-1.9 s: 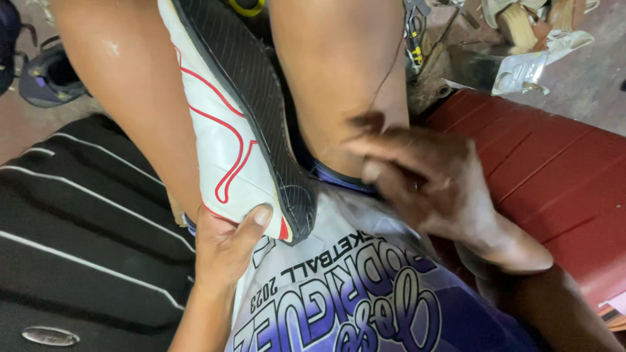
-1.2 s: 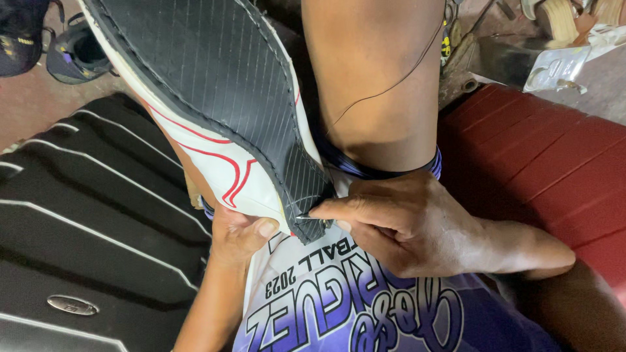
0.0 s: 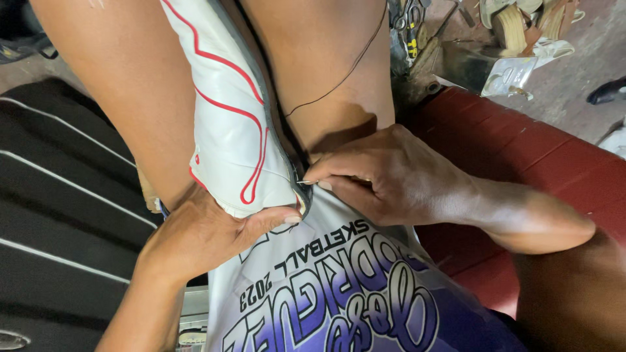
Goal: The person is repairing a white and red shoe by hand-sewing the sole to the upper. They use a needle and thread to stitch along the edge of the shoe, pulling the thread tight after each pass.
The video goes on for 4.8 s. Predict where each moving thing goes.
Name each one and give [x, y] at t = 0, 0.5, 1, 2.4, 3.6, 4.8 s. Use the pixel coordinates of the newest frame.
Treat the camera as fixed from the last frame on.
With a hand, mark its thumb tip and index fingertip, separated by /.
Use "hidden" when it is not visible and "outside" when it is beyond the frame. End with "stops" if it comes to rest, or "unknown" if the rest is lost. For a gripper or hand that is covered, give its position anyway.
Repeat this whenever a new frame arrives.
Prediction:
white and red shoe with black sole: [233, 112] [245, 118] [248, 120] [257, 108] [245, 103] [236, 91]
sewing awl needle: [304, 182] [312, 178] [308, 175] [327, 170] [319, 176] [368, 135]
black sewing thread: [350, 71] [350, 71] [350, 71] [341, 72] [363, 68] [354, 47]
left hand: [296, 221]/[287, 205] [296, 213]/[290, 192] [296, 208]/[291, 189] [276, 201]/[273, 192] [276, 190]/[275, 185] [239, 203]/[245, 196]
right hand: [328, 180]/[314, 176] [339, 181]/[316, 169] [325, 182]/[318, 175] [336, 171]/[334, 164] [334, 183]/[332, 172] [380, 139]/[422, 128]

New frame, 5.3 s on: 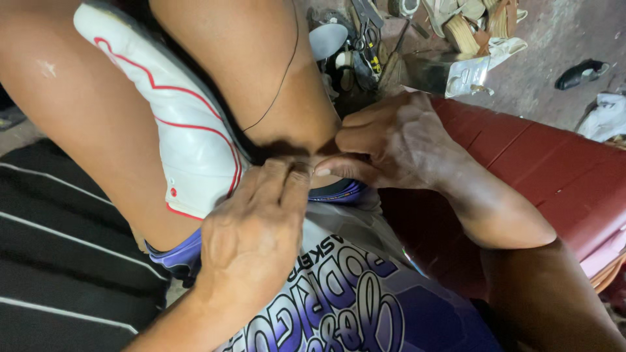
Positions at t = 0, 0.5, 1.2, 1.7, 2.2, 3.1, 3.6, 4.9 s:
white and red shoe with black sole: [181, 117] [171, 120] [176, 117] [182, 119] [180, 122] [184, 119] [180, 122] [200, 131]
sewing awl needle: [315, 171] [312, 189] [307, 181] [286, 184] [262, 186] [283, 176] hidden [301, 188]
black sewing thread: [286, 74] [287, 76] [287, 81] [300, 80] [305, 81] [330, 112] [315, 112] [319, 104]
left hand: [302, 195]/[298, 174] [275, 212]/[267, 181] [302, 187]/[289, 179] [271, 212]/[270, 191] [211, 240]/[204, 206] [301, 233]/[263, 133] [295, 225]/[246, 122] [125, 253]/[121, 283]
right hand: [322, 172]/[352, 150] [312, 186]/[351, 169] [307, 177]/[347, 160] [327, 231]/[329, 228] [285, 199]/[278, 190] [298, 178]/[303, 168] [331, 179]/[312, 150] [271, 227]/[266, 175]

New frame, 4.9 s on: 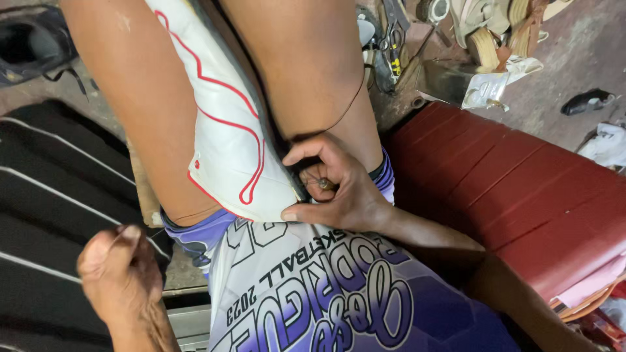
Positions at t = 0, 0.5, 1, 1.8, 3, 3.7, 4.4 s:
white and red shoe with black sole: [232, 112] [228, 118] [224, 121] [224, 117] [218, 111] [208, 105] [229, 127]
sewing awl needle: [324, 183] [328, 182] [348, 169] [392, 141] hidden [288, 206] [293, 184]
black sewing thread: [352, 101] [351, 101] [348, 104] [360, 110] [337, 65] [323, 70] [323, 70]
left hand: [134, 227]/[127, 258] [259, 210]/[262, 202] [259, 206]/[261, 204] [254, 217]/[259, 209] [258, 200]/[254, 172] [228, 219]/[230, 167] [274, 225]/[269, 207]
right hand: [289, 219]/[289, 165] [297, 222]/[294, 163] [346, 200]/[327, 131] [383, 172]/[391, 182] [342, 142]/[327, 154] [332, 202]/[301, 193] [323, 183]/[302, 175]

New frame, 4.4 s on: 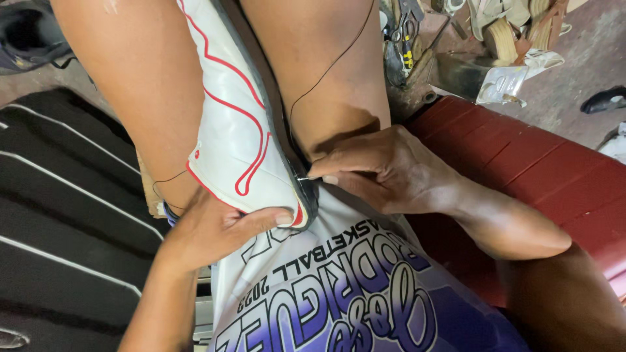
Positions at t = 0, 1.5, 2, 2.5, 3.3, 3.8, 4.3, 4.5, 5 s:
white and red shoe with black sole: [243, 117] [244, 132] [246, 128] [249, 123] [251, 114] [232, 125] [238, 123] [238, 119] [246, 123]
black sewing thread: [340, 57] [340, 57] [340, 57] [328, 69] [347, 59] [343, 57] [346, 63] stops
left hand: [285, 219]/[279, 201] [283, 231]/[272, 210] [162, 213]/[127, 199] [183, 211]/[185, 209] [204, 215]/[222, 212] [249, 203]/[254, 210] [255, 209]/[259, 205] [261, 207]/[261, 201] [259, 211]/[260, 214]
right hand: [336, 178]/[315, 169] [313, 188]/[309, 182] [327, 182]/[317, 178] [330, 172]/[320, 171] [331, 174]/[318, 174] [321, 196]/[310, 181] [335, 204]/[310, 181] [334, 206]/[310, 183] [319, 196]/[331, 181]

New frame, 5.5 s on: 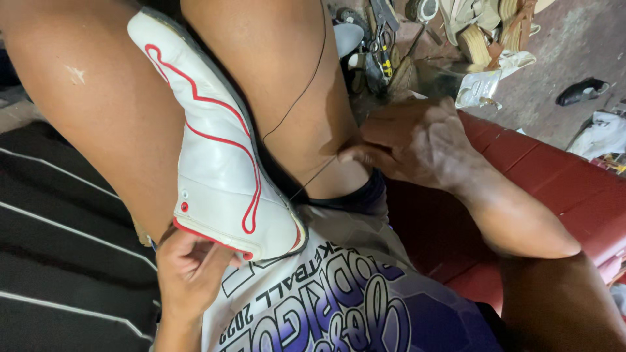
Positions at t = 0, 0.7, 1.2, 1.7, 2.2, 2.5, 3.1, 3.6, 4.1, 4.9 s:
white and red shoe with black sole: [215, 147] [197, 125] [197, 130] [197, 124] [201, 125] [219, 133] [249, 128] [245, 123] [201, 143] [212, 134]
sewing awl needle: [339, 154] [291, 196] [338, 207] [289, 193] [302, 184] [309, 180] [321, 172] [314, 157] hidden hidden
black sewing thread: [311, 78] [305, 69] [323, 92] [317, 87] [334, 116] [340, 113] [344, 96] [333, 87] [336, 84] [341, 79]
left hand: [225, 241]/[228, 229] [286, 212]/[282, 199] [250, 228]/[256, 162] [307, 240]/[276, 136] [308, 231]/[266, 125] [205, 235]/[213, 227] [256, 199]/[244, 215] [221, 225]/[219, 209] [231, 225]/[243, 208] [238, 228]/[241, 216]
right hand: [340, 165]/[379, 152] [321, 236]/[313, 195] [331, 227]/[330, 221] [306, 181]/[303, 172] [339, 188]/[316, 159] [336, 183]/[306, 160] [297, 203]/[287, 152] [297, 194]/[283, 143] [330, 208]/[303, 133] [352, 152]/[349, 175]

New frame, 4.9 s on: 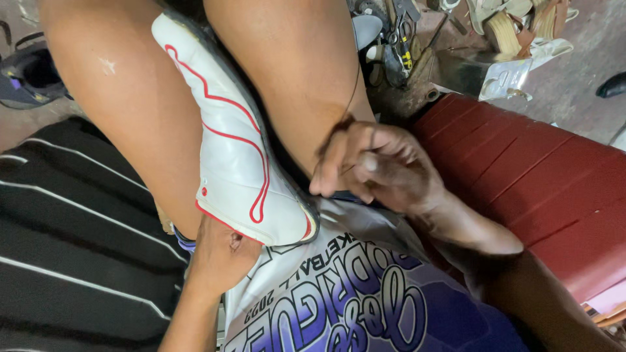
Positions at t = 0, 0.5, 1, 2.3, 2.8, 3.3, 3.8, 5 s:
white and red shoe with black sole: [235, 142] [242, 153] [226, 125] [231, 139] [230, 152] [235, 154] [247, 149] [232, 152]
sewing awl needle: hidden hidden [352, 124] [287, 207] [285, 207] [280, 204] [295, 197] [285, 202]
black sewing thread: [354, 88] [349, 96] [353, 51] [335, 90] [335, 90] [335, 90] [335, 90] [327, 81]
left hand: [258, 229]/[261, 218] [262, 242]/[265, 218] [257, 218]/[247, 187] [266, 242]/[263, 227] [278, 241]/[271, 229] [281, 240]/[273, 224] [147, 235]/[124, 233] [241, 219]/[248, 229]
right hand: [360, 159]/[359, 180] [305, 182]/[323, 189] [366, 137]/[350, 125] [325, 207]/[296, 199] [311, 202]/[294, 200] [292, 202]/[295, 201] [303, 199]/[301, 196] [305, 212]/[297, 200]

